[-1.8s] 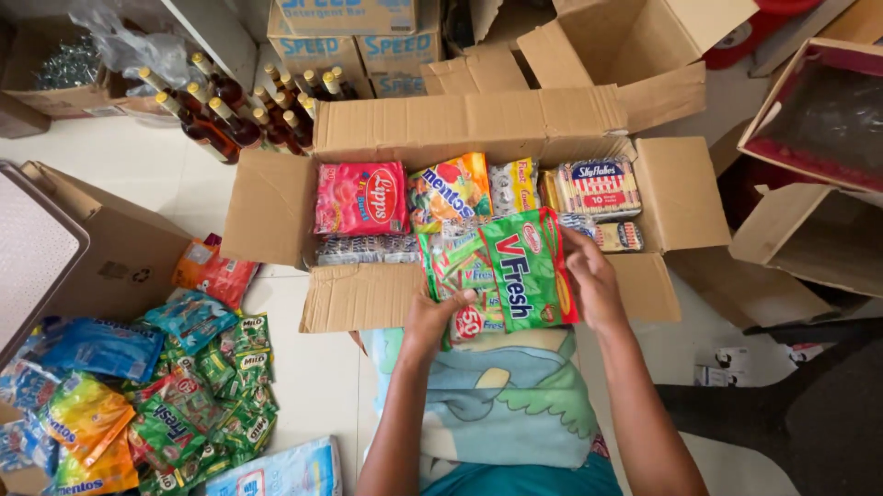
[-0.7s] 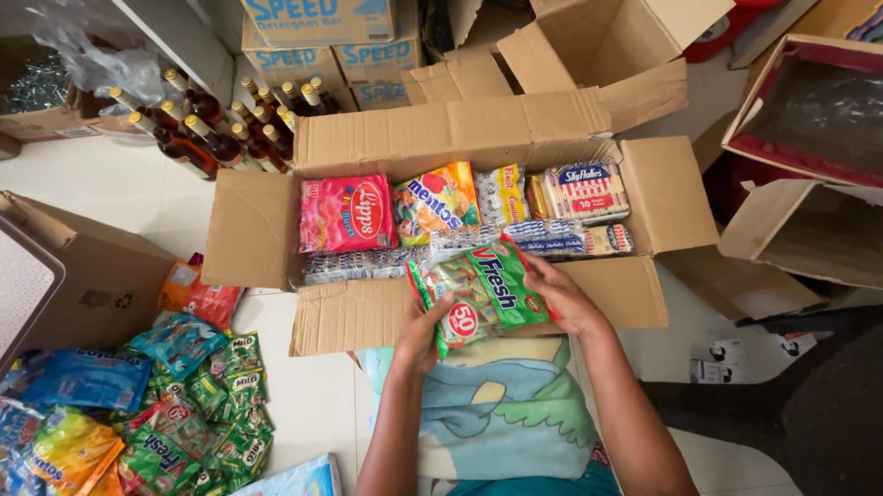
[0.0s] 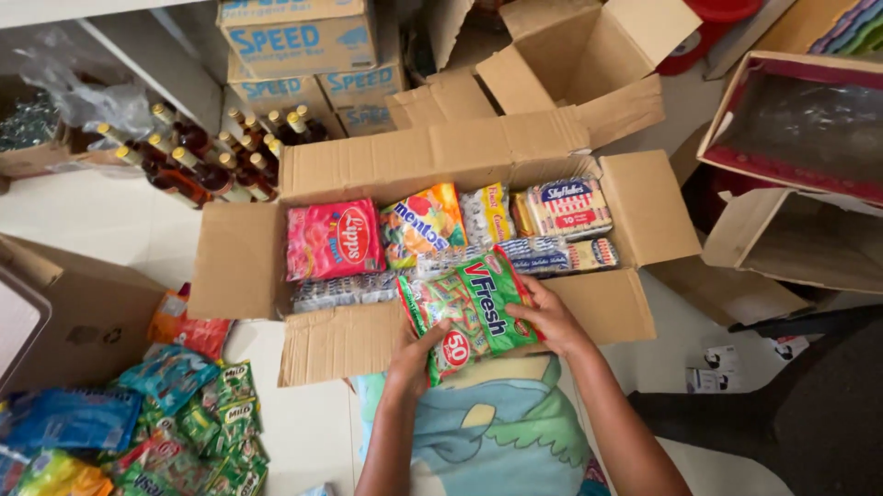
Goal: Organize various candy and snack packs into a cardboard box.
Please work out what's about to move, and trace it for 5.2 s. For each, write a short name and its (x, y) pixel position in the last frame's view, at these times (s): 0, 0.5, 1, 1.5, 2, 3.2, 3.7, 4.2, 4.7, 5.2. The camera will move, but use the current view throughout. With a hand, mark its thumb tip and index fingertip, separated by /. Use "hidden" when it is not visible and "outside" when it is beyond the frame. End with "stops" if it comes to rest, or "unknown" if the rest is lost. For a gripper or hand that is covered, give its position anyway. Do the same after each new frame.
green V-Fresh candy bag: (468, 307) (489, 224) (494, 204) (498, 207) (502, 203) (500, 203) (500, 198) (498, 213) (494, 213) (500, 217)
left hand: (446, 322)/(438, 299) (456, 244)/(439, 217) (469, 224)/(458, 195) (475, 227)/(470, 198) (500, 225)/(483, 193) (488, 230)/(484, 210) (483, 226)/(484, 222) (412, 296)/(405, 277) (391, 309)/(386, 301) (393, 309)/(387, 301)
right hand: (506, 309)/(503, 277) (525, 226)/(534, 198) (525, 215)/(526, 191) (529, 217)/(532, 193) (521, 224)/(514, 198) (495, 232)/(493, 208) (499, 225)/(498, 196) (503, 264)/(501, 248) (462, 223)/(461, 219) (465, 225)/(474, 222)

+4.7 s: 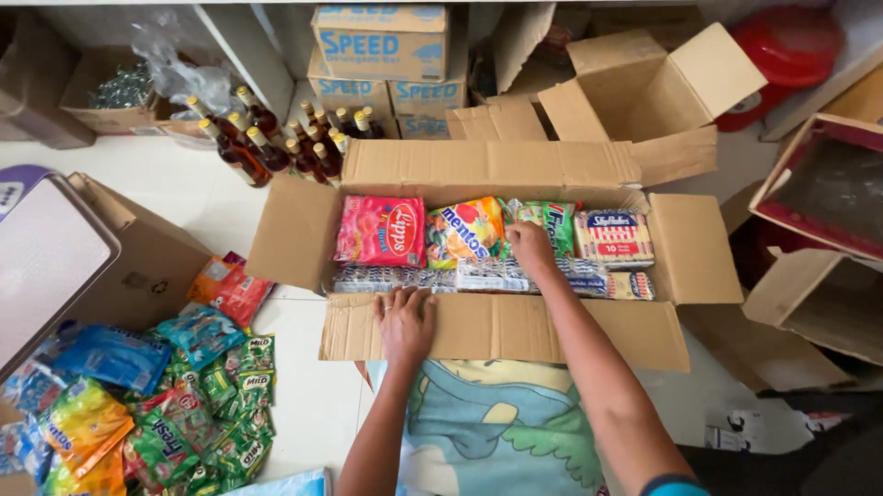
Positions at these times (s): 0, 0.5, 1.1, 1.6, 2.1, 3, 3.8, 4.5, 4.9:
left hand: (431, 300)/(426, 291) (433, 299)/(428, 291) (422, 307)/(417, 299) (425, 305)/(422, 297) (435, 312)/(413, 290) (424, 308)/(405, 292) (401, 377)/(399, 375) (242, 458)/(220, 472) (220, 447)/(178, 476)
right hand: (507, 232)/(506, 229) (509, 236)/(517, 235) (493, 232)/(505, 215) (510, 242)/(522, 221) (388, 298)/(384, 288) (366, 324)/(353, 296) (315, 317)/(311, 305) (324, 303)/(318, 294) (327, 303)/(319, 296)

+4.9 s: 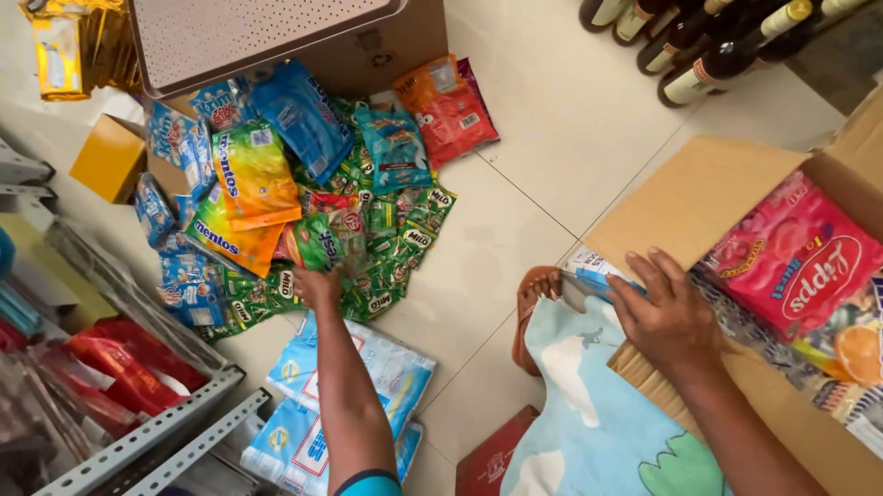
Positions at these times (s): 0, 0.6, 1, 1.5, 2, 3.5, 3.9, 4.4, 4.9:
green V-Fresh candy bag: (328, 237) (444, 260) (561, 448) outside outside outside outside stops
left hand: (343, 269)/(297, 267) (425, 290)/(415, 266) (507, 441)/(520, 391) outside/(686, 487) outside/(834, 491) outside (876, 413)/outside (745, 359)/(726, 334) (730, 351)/(711, 336)
right hand: (614, 296)/(612, 281) (608, 288)/(613, 274) (657, 374)/(633, 336) outside outside outside outside (734, 414)/(759, 382) (737, 401)/(730, 375)

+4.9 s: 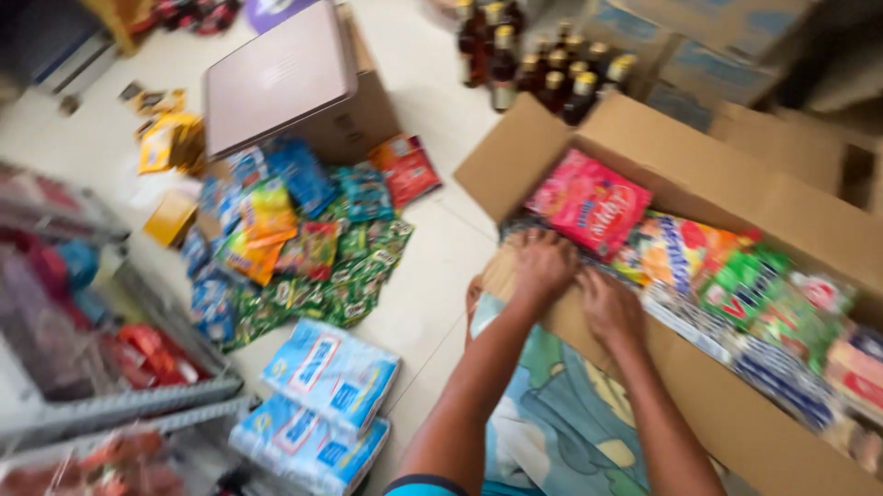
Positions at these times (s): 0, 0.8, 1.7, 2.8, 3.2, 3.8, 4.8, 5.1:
red and yellow fruit candy bag: (310, 249) (310, 249) (310, 249) (379, 260) (431, 298) (559, 372) (748, 430) (833, 343)
left hand: (575, 250)/(567, 247) (561, 284)/(554, 246) (354, 293)/(348, 290) (365, 278)/(366, 264) (386, 328)/(409, 294) (523, 369)/(528, 351) (653, 414)/(657, 392) (654, 451)/(677, 430)
right hand: (580, 278)/(583, 271) (496, 240)/(506, 190) (507, 229)/(513, 192) (507, 232)/(510, 198) (515, 280)/(517, 269) (579, 392)/(599, 345) (750, 449)/(771, 423) (828, 347)/(856, 321)

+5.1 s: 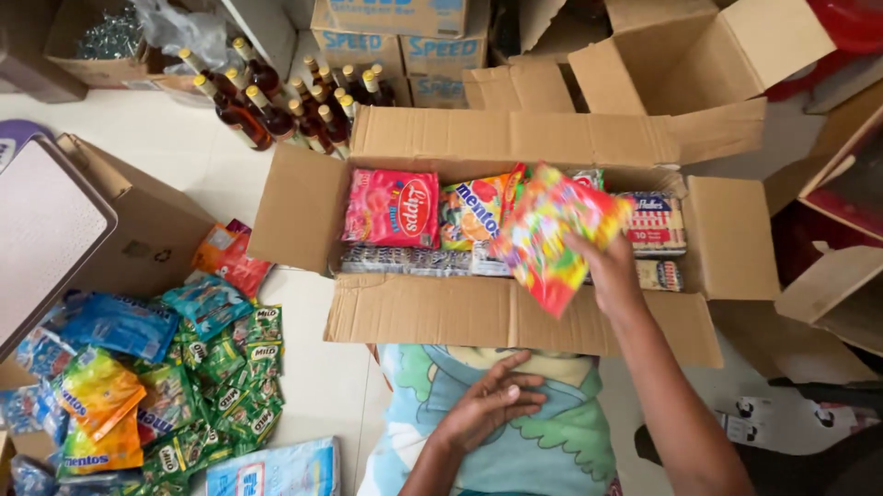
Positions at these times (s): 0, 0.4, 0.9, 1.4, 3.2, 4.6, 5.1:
red and yellow fruit candy bag: (559, 237) (482, 204) (481, 204) (476, 205) (489, 216) stops
teal candy bag: (207, 304) (207, 304) (207, 304) (207, 304) (207, 304) (207, 304) (241, 378)
right hand: (568, 238)/(575, 211) (506, 210)/(522, 187) (509, 211)/(513, 173) (499, 241)/(484, 182) (335, 301)/(314, 273) (338, 302)/(310, 278) (341, 309)/(314, 286)

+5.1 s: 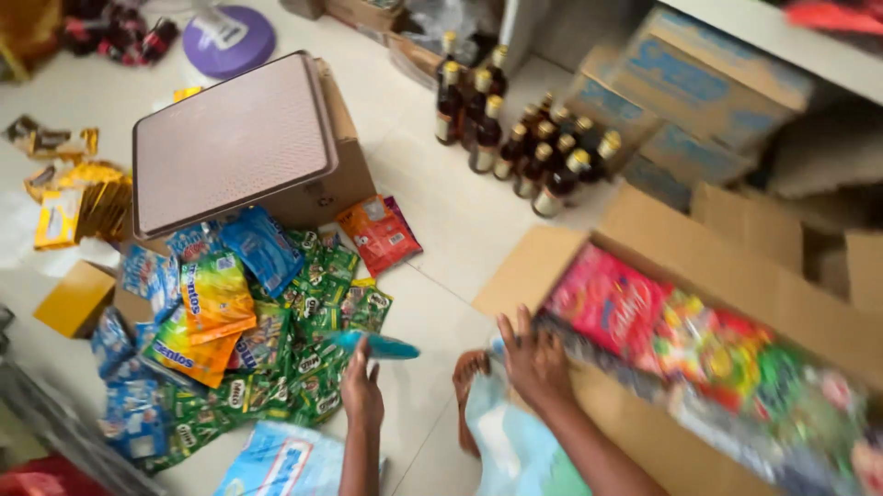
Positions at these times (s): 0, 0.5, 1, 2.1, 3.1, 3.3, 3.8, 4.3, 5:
teal candy bag: (370, 344) (425, 453) outside outside outside outside (692, 397) (671, 316) (664, 319)
left hand: (356, 354)/(361, 338) (402, 490)/(413, 454) outside outside outside outside (644, 399)/(633, 355) (610, 336)/(608, 302) (663, 316)/(648, 274)
right hand: (511, 346)/(504, 313) (529, 395)/(543, 362) outside/(727, 491) outside outside outside (729, 438)/(733, 413) (682, 372)/(701, 349) (640, 351)/(684, 308)

